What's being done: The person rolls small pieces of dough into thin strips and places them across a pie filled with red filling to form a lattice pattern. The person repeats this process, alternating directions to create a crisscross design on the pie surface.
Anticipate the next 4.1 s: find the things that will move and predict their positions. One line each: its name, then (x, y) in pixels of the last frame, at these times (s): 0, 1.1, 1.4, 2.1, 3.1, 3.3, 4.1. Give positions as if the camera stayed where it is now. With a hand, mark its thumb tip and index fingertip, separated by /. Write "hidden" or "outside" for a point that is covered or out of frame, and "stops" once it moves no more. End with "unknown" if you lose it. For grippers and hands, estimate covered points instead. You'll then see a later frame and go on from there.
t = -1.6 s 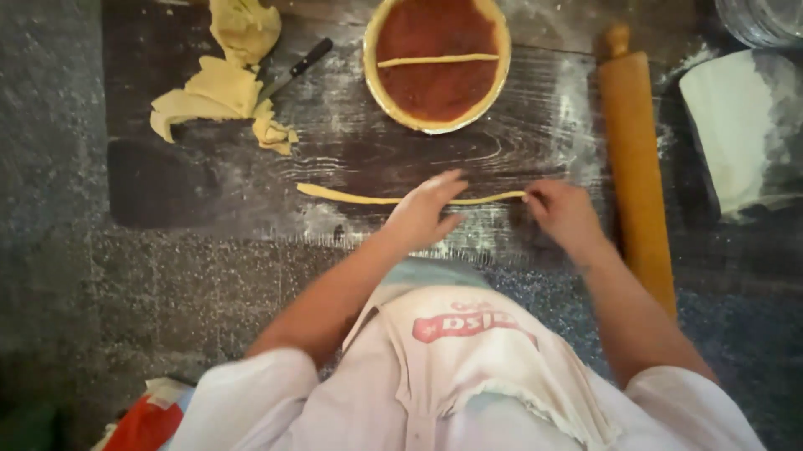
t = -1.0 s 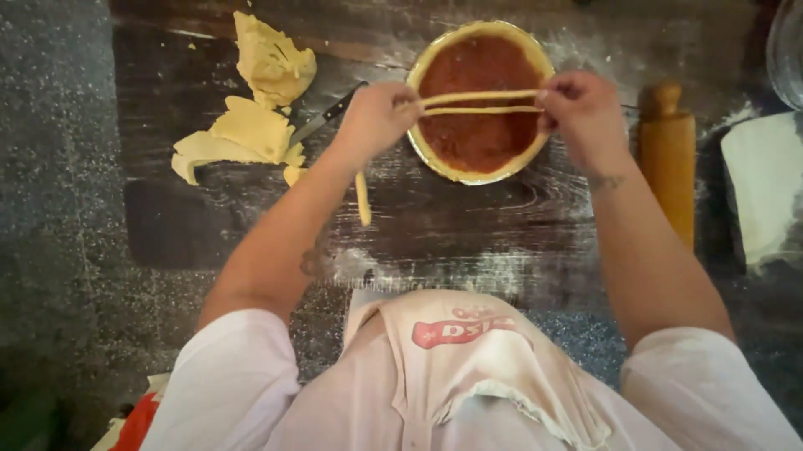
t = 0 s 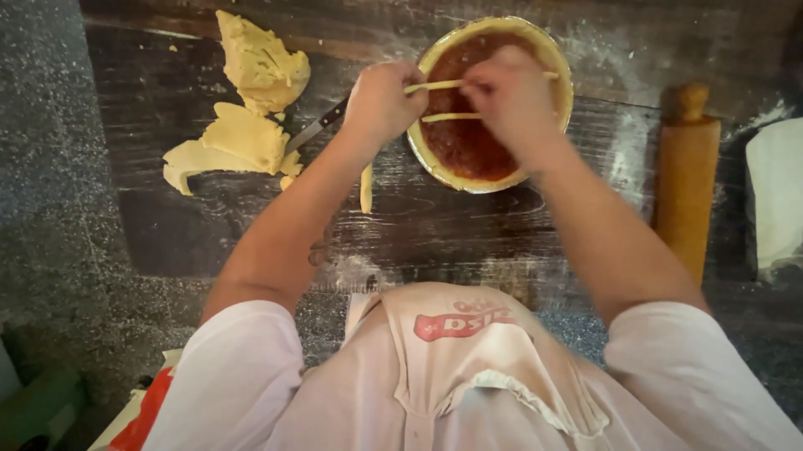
thin dough strip: (424, 86) (497, 222) (497, 230) (486, 250) (459, 101) (451, 59) (431, 59)
left hand: (422, 93)/(425, 88) (490, 246)/(499, 228) (496, 281)/(498, 241) (517, 300)/(500, 250) (445, 117)/(447, 106) (439, 68)/(443, 62) (431, 62)/(435, 74)
right hand: (467, 87)/(469, 81) (567, 246)/(570, 236) (520, 281)/(546, 244) (505, 288)/(529, 247) (519, 95)/(521, 88) (516, 52)/(518, 55) (461, 56)/(459, 65)

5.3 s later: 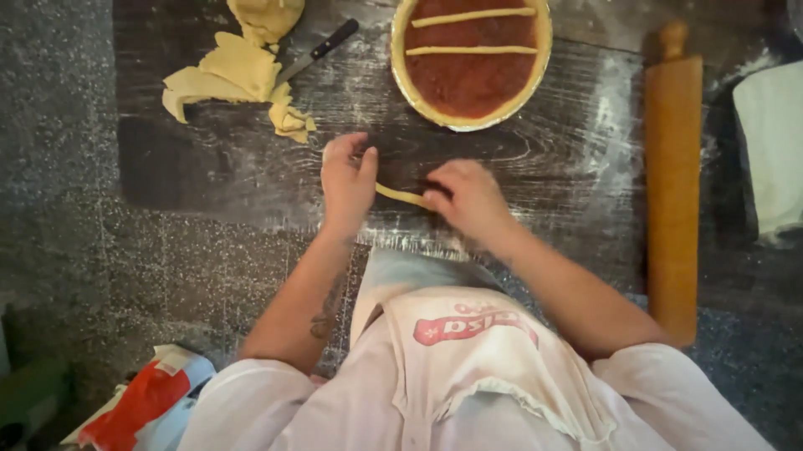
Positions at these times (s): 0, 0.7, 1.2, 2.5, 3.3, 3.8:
thin dough strip: (401, 195) (390, 190) (390, 190) (436, 196) (456, 216) (454, 191)
left hand: (371, 148)/(365, 136) (413, 78)/(407, 51) (417, 67)/(404, 25) (492, 242)/(475, 183) (494, 288)/(482, 221) (491, 233)/(478, 185)
right hand: (424, 194)/(427, 176) (415, 77)/(413, 52) (416, 62)/(420, 24) (461, 233)/(468, 185) (460, 260)/(474, 211) (469, 225)/(494, 174)

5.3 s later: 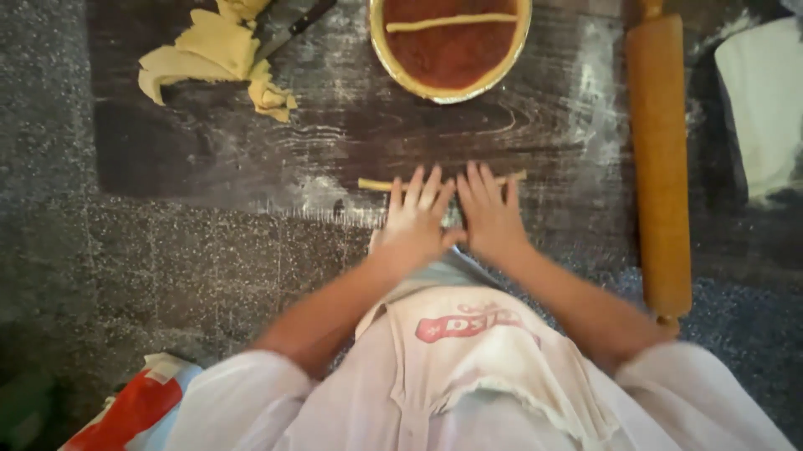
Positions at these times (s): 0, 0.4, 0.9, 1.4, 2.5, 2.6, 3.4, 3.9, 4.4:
thin dough strip: (442, 184) (443, 171) (438, 152) (443, 180) (436, 188) (435, 179) (435, 145) (413, 177) (404, 72)
left hand: (465, 225)/(451, 173) (461, 200)/(441, 149) (475, 178)/(458, 123) (490, 226)/(473, 172) (476, 259)/(463, 198) (487, 244)/(472, 183) (454, 173)/(434, 118) (467, 197)/(474, 163) (393, 79)/(395, 76)
right hand: (446, 224)/(459, 168) (443, 194)/(465, 137) (444, 169)/(457, 123) (471, 217)/(494, 162) (465, 247)/(483, 193) (459, 230)/(475, 180) (480, 158)/(518, 101) (514, 181)/(517, 174) (496, 52)/(497, 45)

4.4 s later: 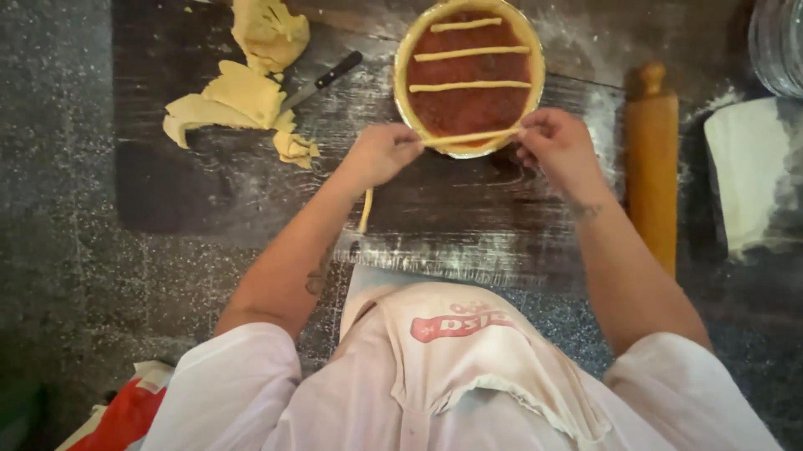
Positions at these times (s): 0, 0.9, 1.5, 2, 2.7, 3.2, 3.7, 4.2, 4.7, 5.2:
thin dough strip: (433, 142) (418, 113) (401, 119) (469, 207) (489, 214) (477, 209) (468, 218) (466, 214) (463, 234) (463, 166)
left hand: (423, 148)/(423, 141) (415, 117)/(417, 112) (412, 130)/(414, 107) (446, 218)/(445, 206) (496, 267)/(478, 210) (493, 253)/(479, 198) (480, 247)/(462, 195) (473, 239)/(447, 189) (467, 273)/(456, 231) (454, 181)/(456, 173)
right hand: (520, 132)/(520, 125) (505, 106)/(510, 99) (422, 114)/(423, 114) (517, 213)/(517, 210) (484, 249)/(510, 203) (463, 246)/(484, 196) (450, 241)/(460, 198) (481, 237)/(510, 186) (522, 237)/(527, 224) (522, 160)/(523, 149)

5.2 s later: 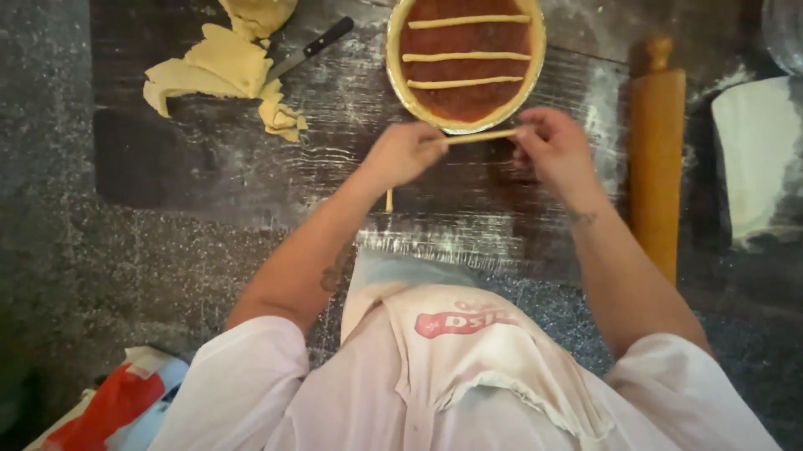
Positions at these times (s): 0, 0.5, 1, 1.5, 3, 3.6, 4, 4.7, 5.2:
thin dough strip: (454, 139) (425, 107) (405, 111) (378, 142) (476, 190) (486, 176) (486, 191) (474, 192) (470, 198)
pie with red filling in a foil tin: (465, 53) (465, 53) (465, 53) (466, 54) (450, 62) stops
left hand: (445, 155)/(447, 147) (425, 112)/(427, 107) (416, 109)/(418, 102) (409, 77)/(411, 84) (483, 254)/(475, 198) (496, 221)/(486, 166) (490, 234)/(478, 182) (492, 228)/(481, 175) (503, 252)/(501, 197)
right hand: (517, 133)/(517, 122) (488, 103)/(495, 94) (432, 110)/(432, 108) (528, 3)/(527, 3) (465, 233)/(482, 191) (469, 210)/(495, 164) (474, 226)/(505, 177) (464, 220)/(487, 173) (483, 236)/(508, 194)

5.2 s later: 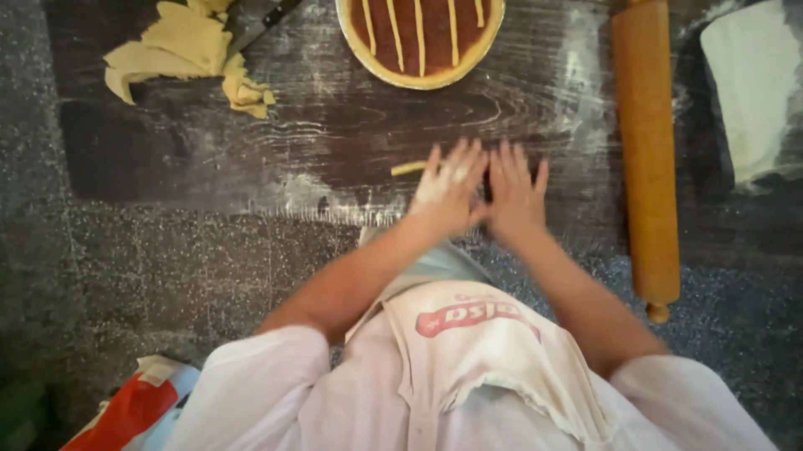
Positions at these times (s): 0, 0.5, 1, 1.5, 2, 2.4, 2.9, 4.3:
thin dough strip: (454, 160) (458, 184) (456, 177) (495, 161) (408, 3) outside outside outside
left hand: (492, 214)/(485, 154) (485, 258)/(474, 197) (464, 232)/(459, 182) (490, 189)/(499, 175) (363, 32)/(369, 39) outside/(358, 0) outside/(358, 3) (204, 65)/(202, 61)
right hand: (471, 200)/(494, 152) (466, 243)/(484, 193) (461, 216)/(469, 169) (531, 154)/(530, 143) outside/(474, 4) outside outside (326, 25)/(336, 37)

